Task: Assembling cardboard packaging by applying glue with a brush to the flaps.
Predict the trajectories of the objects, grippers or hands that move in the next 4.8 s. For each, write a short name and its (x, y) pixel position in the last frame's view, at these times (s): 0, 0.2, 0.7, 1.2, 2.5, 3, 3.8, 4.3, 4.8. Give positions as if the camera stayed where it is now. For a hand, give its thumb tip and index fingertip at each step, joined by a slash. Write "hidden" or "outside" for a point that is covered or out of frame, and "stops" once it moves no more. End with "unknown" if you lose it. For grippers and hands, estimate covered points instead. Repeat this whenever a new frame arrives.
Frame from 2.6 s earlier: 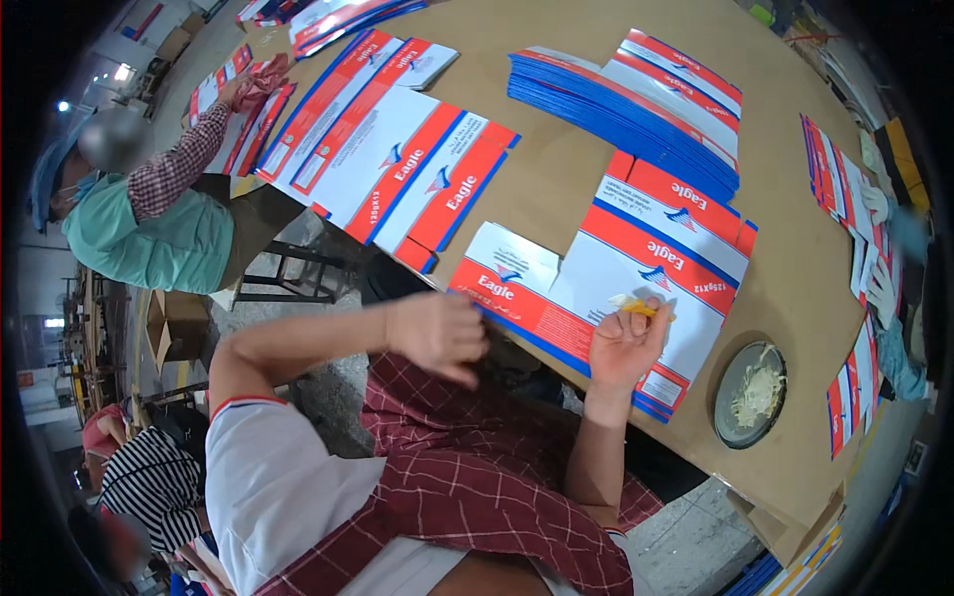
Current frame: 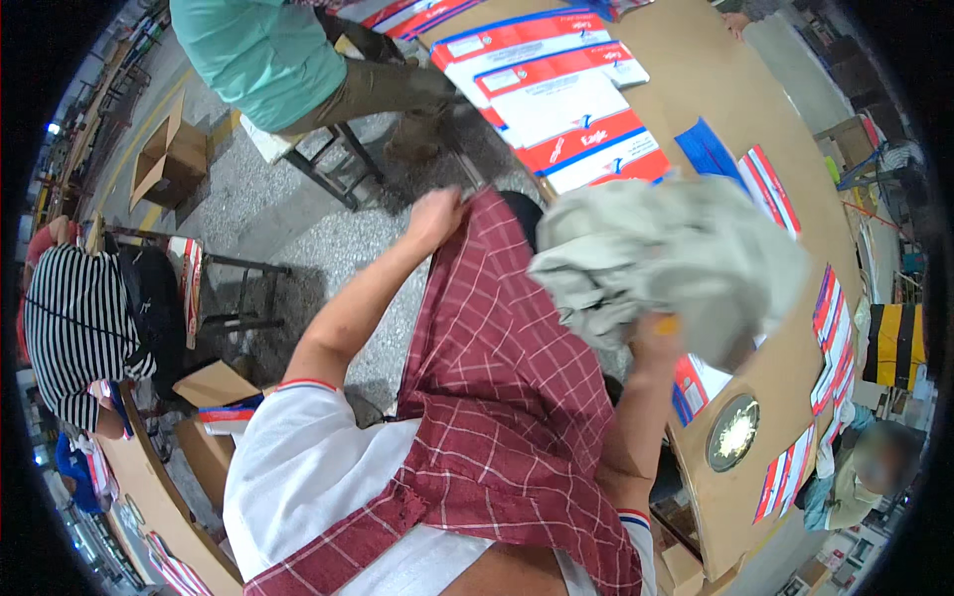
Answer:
yellow glue brush: (666, 325) (547, 236) (739, 374) (718, 435) (693, 325) (699, 329) (693, 321) (683, 334) (671, 332)
grey-green cloth: (663, 265) (470, 240) (539, 293) stops
flat Eagle carton blank: (757, 191) (757, 191) (757, 191) (757, 199) (712, 321) stops
left hand: (468, 203)/(455, 200) (393, 188)/(389, 194) (676, 139)/(681, 126) (702, 177)/(724, 174) (622, 279)/(645, 266) (627, 271)/(650, 259) (620, 258)/(648, 255) (614, 270)/(624, 270) unknown
right hand: (726, 304)/(712, 261) (518, 272)/(531, 249) (711, 345)/(724, 369) (701, 409)/(706, 429) (719, 341)/(698, 311) (713, 342)/(706, 329) (708, 335)/(698, 325) (690, 327)/(679, 333) (675, 325)/(666, 332)

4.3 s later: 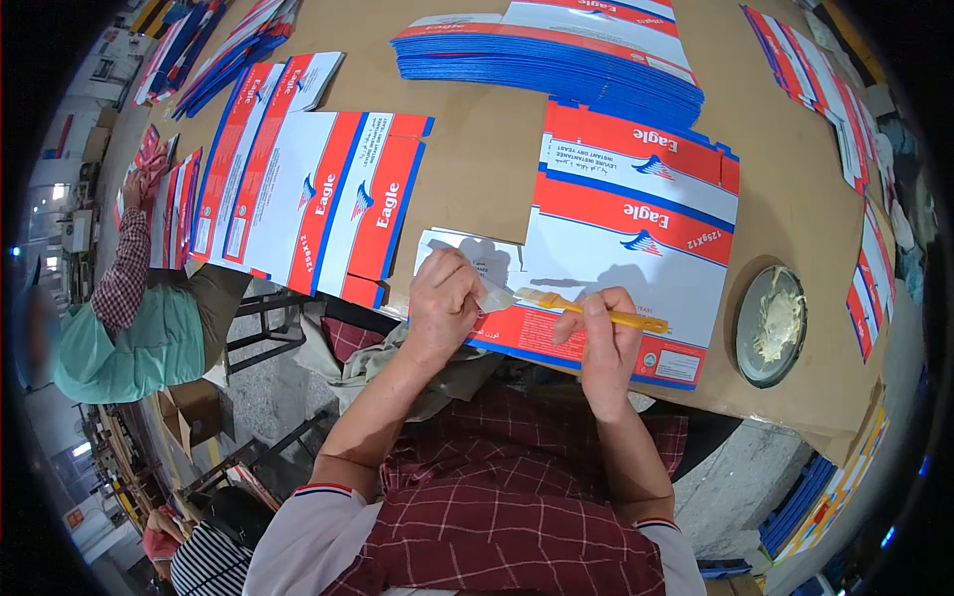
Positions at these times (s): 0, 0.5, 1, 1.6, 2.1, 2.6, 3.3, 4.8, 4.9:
yellow glue brush: (590, 311) (574, 319) (585, 314) (596, 301) (579, 284) (612, 274) (658, 322) (625, 269) (607, 265)
flat Eagle carton blank: (581, 27) (581, 27) (581, 27) (581, 27) (581, 27) (581, 27) (583, 21) (627, 248) (613, 239)
right hand: (594, 297)/(586, 311) (571, 310)/(569, 322) (580, 299)/(577, 317) (594, 283)/(578, 306) (588, 269)/(570, 290) (651, 267)/(618, 268) (699, 313)/(672, 316) (656, 261)/(631, 265) (641, 257)/(616, 257)

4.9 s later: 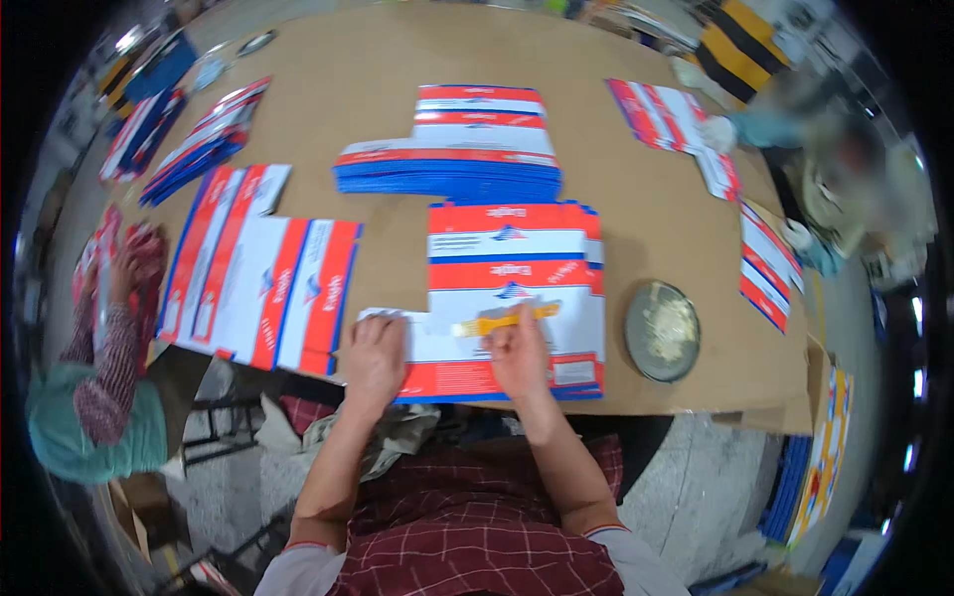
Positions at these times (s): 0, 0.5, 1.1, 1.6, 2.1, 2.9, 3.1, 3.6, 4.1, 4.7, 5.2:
yellow glue brush: (507, 319) (505, 320) (504, 318) (504, 317) (505, 318) (505, 309) (506, 309) (507, 311) (513, 301) (521, 325) (776, 384)
right hand: (532, 307)/(512, 311) (529, 309)/(506, 317) (523, 307)/(502, 316) (525, 304)/(502, 315) (526, 306)/(501, 315) (527, 297)/(506, 303) (526, 297)/(505, 304) (529, 299)/(506, 307) (536, 292)/(516, 294) (514, 328)/(506, 309) (766, 377)/(779, 378)

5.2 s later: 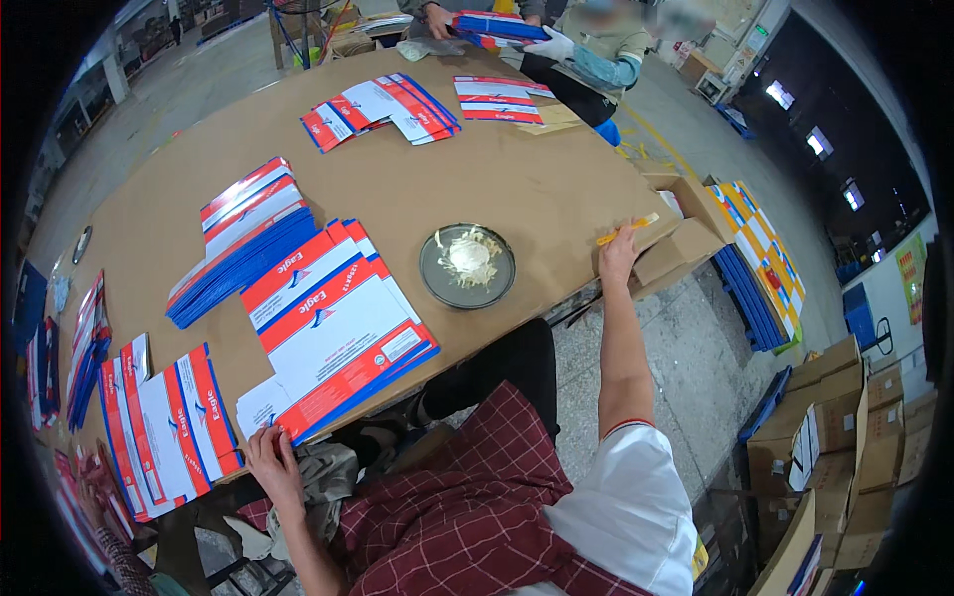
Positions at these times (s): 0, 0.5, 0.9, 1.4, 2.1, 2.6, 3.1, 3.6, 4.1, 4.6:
yellow glue brush: (626, 229) (624, 237) (358, 345) (363, 335) (314, 365) (325, 350) (321, 348) (332, 346) (335, 343) (325, 340)
left hand: (283, 437)/(274, 432) (278, 433)/(269, 434) (269, 415)/(265, 424) (270, 416)/(265, 424) (270, 409)/(265, 406) (280, 422)/(270, 401) (276, 407)/(266, 392) (284, 405)/(275, 397) (283, 401)/(273, 388) (276, 407)/(270, 386)
right hand: (613, 231)/(624, 222) (615, 229)/(625, 224) (338, 369)/(348, 353) (340, 359)/(350, 346) (322, 339)/(297, 361) (341, 324)/(320, 339) (336, 334)/(319, 344) (343, 328)/(331, 339) (347, 323)/(335, 334) (344, 324)/(328, 331)

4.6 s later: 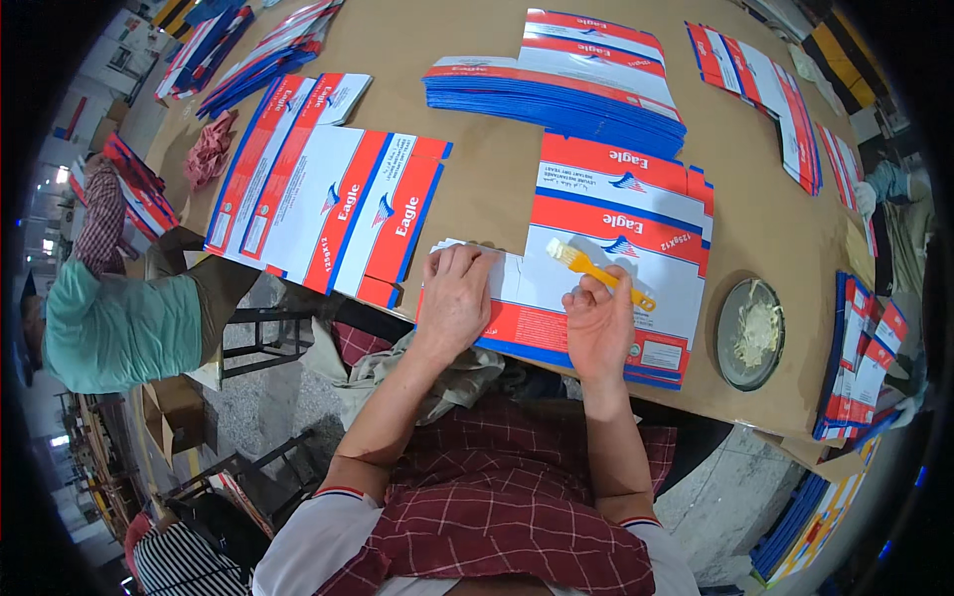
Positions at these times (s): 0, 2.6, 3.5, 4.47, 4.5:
yellow glue brush: (599, 274) (591, 268) (578, 312) (574, 308) (567, 306)
left hand: (481, 280)/(495, 256) (468, 293)/(483, 276) (464, 305)/(473, 306) stops
right hand: (633, 282)/(611, 270) (610, 291)/(602, 276) (573, 305)/(572, 316) (561, 300)/(566, 313) (559, 298)/(565, 311)

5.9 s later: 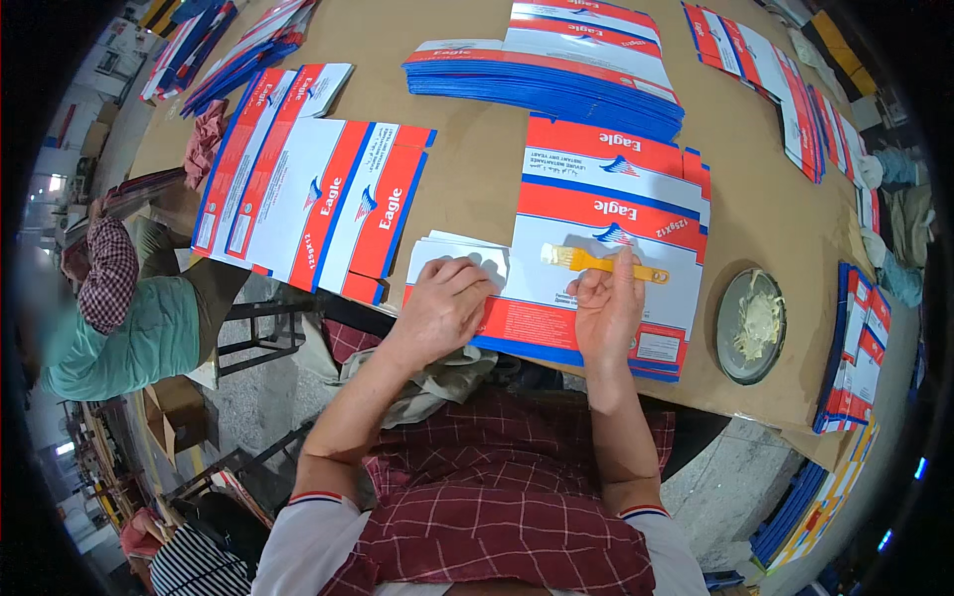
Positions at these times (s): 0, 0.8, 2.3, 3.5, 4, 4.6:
yellow glue brush: (604, 264) (654, 336) (551, 308) (549, 307) (542, 295) (631, 291)
flat Eagle carton blank: (577, 48) (583, 79) (594, 247) stops
left hand: (472, 302)/(489, 289) (439, 114)/(467, 83) (435, 295)/(436, 295) (436, 293)/(435, 294) (433, 291)/(429, 292) (481, 110)/(471, 82)
right hand: (634, 252)/(613, 254) (691, 328)/(667, 328) (540, 304)/(542, 309) (533, 308)/(531, 298) (535, 293)/(524, 292) (653, 293)/(642, 286)

